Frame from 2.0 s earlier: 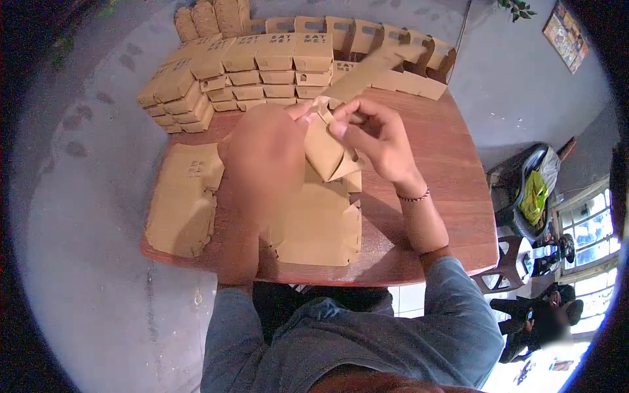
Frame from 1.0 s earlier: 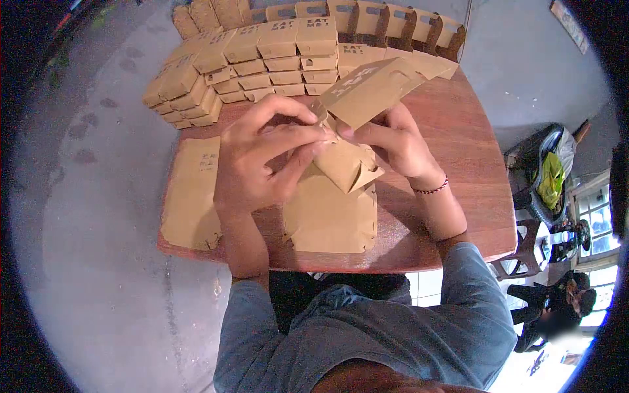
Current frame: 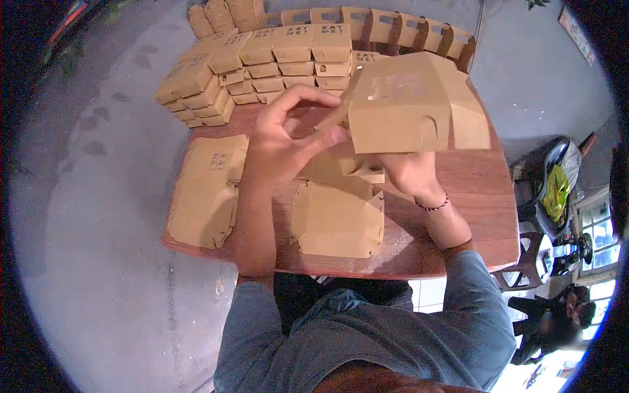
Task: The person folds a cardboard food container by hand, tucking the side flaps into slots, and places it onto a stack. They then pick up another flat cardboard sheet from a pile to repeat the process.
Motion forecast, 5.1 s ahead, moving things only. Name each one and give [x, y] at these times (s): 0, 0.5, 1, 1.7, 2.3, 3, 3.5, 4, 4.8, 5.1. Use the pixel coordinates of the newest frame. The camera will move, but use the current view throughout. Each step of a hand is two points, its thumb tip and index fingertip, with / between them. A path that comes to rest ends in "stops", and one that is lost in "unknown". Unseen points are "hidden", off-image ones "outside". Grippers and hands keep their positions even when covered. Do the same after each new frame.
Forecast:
folded brown cardboard food box: [393, 113] [390, 102] [251, 71] [312, 41] [305, 79] [308, 81] [307, 74] [294, 71] [295, 62] [281, 58]
left hand: [345, 129]/[336, 102] [326, 113]/[322, 106] [205, 114]/[202, 96] [271, 83]/[274, 80] [329, 101]/[341, 95] [337, 114]/[341, 107] [331, 112]/[336, 109] [312, 102]/[325, 90] [319, 114]/[311, 84] [306, 104]/[297, 85]
right hand: [365, 143]/[362, 119] [366, 132]/[363, 117] [405, 121]/[439, 33] [416, 85]/[424, 71] [347, 137]/[338, 120] [356, 121]/[366, 117] [347, 125]/[355, 114] [338, 134]/[333, 110] [322, 145]/[314, 96] [348, 125]/[359, 121]

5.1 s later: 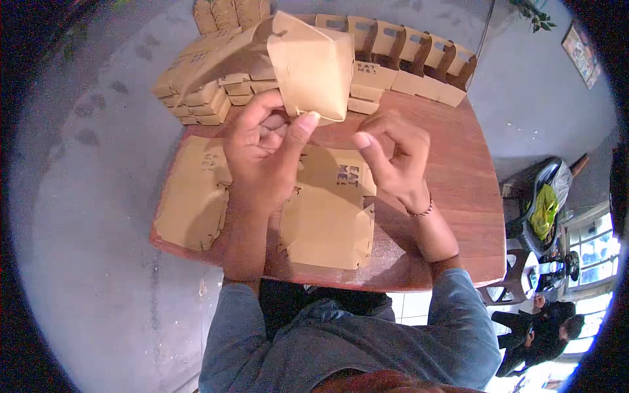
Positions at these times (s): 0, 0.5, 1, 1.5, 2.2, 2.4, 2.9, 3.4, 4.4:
folded brown cardboard food box: [290, 67] [294, 103] [322, 109] [345, 141] [327, 132] [326, 134] [328, 134] [327, 123] [341, 120]
left hand: [311, 117]/[303, 96] [349, 167]/[337, 118] [359, 150]/[356, 122] [351, 158]/[349, 142] [335, 130]/[329, 115] [332, 134]/[334, 125] [342, 137]/[346, 126] [359, 163]/[355, 147] [255, 85]/[272, 78]
right hand: [350, 141]/[360, 136] [356, 141]/[347, 147] [379, 137]/[373, 160] [368, 121]/[377, 110] [357, 144]/[357, 133] [362, 149]/[359, 139] [363, 156]/[364, 142] [364, 167]/[382, 157] [391, 139]/[387, 141]

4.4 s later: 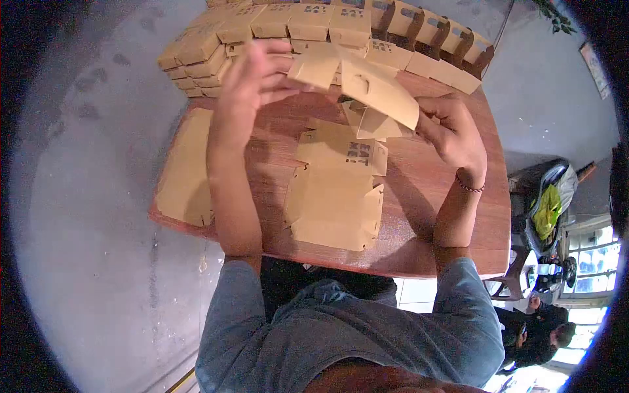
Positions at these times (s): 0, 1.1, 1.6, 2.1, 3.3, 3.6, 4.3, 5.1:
folded brown cardboard food box: [359, 93] [333, 73] [340, 83] [344, 106] [353, 127] [352, 126] [360, 137] [366, 135]
left hand: [269, 48]/[287, 44] [322, 77]/[314, 55] [343, 92]/[336, 59] [355, 98]/[364, 70] [358, 98]/[360, 74] [346, 93]/[345, 70] [361, 113]/[363, 82] [368, 112]/[361, 93]
right hand: [411, 117]/[407, 120] [350, 122]/[371, 103] [379, 105]/[388, 97] [373, 106]/[385, 110] [376, 112]/[383, 106] [375, 107]/[385, 93] [375, 103]/[367, 84] [382, 110]/[374, 85]

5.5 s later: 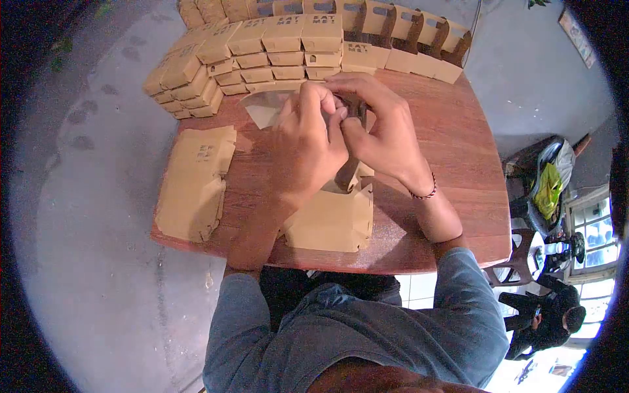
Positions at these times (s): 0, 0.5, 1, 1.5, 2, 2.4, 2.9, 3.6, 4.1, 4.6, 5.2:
folded brown cardboard food box: [339, 140] [334, 152] [355, 123] [318, 113] [345, 125] [351, 124] [349, 128] [343, 127] [342, 125] [346, 135] [344, 122]
left hand: [338, 113]/[324, 105] [336, 120]/[331, 102] [290, 91]/[280, 75] [276, 81]/[268, 68] [314, 106]/[312, 84] [322, 97]/[317, 90] [319, 106]/[307, 100] [315, 106]/[303, 101] [322, 116]/[308, 114] [339, 109]/[323, 83] [325, 104]/[311, 76]
right hand: [350, 112]/[335, 88] [368, 96]/[345, 85] [440, 67]/[413, 45] [388, 75]/[378, 81] [374, 78]/[365, 87] [360, 93]/[358, 93] [343, 109]/[346, 105] [339, 114]/[339, 107] [338, 111]/[339, 109] [334, 119]/[333, 109] [331, 104]/[329, 100]

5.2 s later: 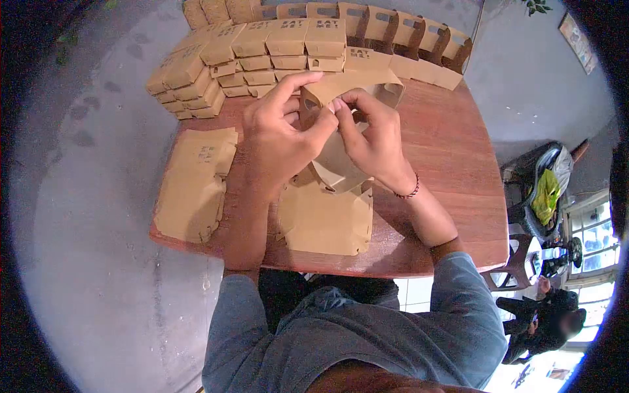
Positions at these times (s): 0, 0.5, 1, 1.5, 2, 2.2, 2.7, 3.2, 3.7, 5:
folded brown cardboard food box: [349, 126] [322, 141] [340, 128] [333, 92] [315, 85] [313, 88] [280, 117] [289, 112] [293, 107] [276, 89]
left hand: [331, 107]/[318, 79] [294, 99]/[285, 78] [276, 79]/[269, 50] [275, 116]/[259, 54] [252, 98]/[230, 61] [244, 99]/[231, 60] [242, 105]/[214, 62] [257, 86]/[228, 61] [253, 73]/[231, 64] [265, 84]/[251, 61]
right hand: [337, 107]/[334, 103] [361, 123]/[365, 97] [373, 100]/[368, 65] [396, 71]/[401, 35] [358, 115]/[382, 46] [365, 102]/[386, 44] [319, 173]/[339, 98] [312, 167]/[324, 98] [322, 151]/[330, 87] [314, 146]/[333, 71]

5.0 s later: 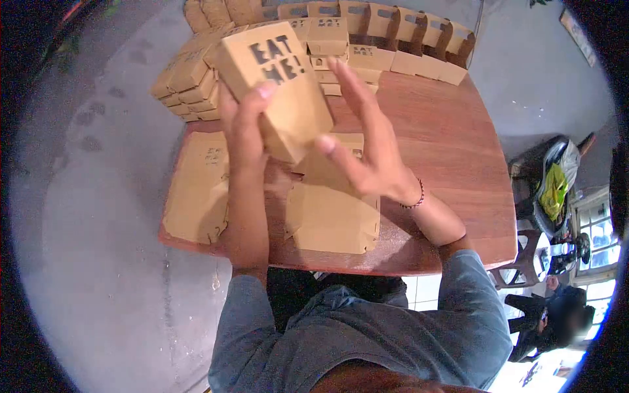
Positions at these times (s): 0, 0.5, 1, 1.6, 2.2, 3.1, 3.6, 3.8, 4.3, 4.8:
folded brown cardboard food box: [277, 90] [374, 34] [350, 50] [367, 72] stops
flat die-cut cardboard sheet: [334, 194] [334, 194] [334, 194] [334, 194] [334, 194] [334, 194] [334, 186] [342, 171] [340, 123] [368, 110]
left hand: [266, 86]/[252, 64] [271, 72]/[253, 48] [210, 106]/[184, 69] [228, 232]/[207, 188] [208, 225]/[215, 195] [347, 256]/[346, 220] [343, 249]/[349, 231] [305, 203]/[309, 195] [374, 139]/[347, 66] [388, 177]/[379, 98]
right hand: [317, 147]/[333, 71] [408, 51]/[395, 43] [370, 44]/[382, 58] [414, 59]/[414, 65] [464, 50]/[459, 47] [432, 94]/[414, 76] [398, 139]/[389, 123] [377, 192]/[371, 138] [423, 97]/[422, 69] [400, 108]/[412, 49]

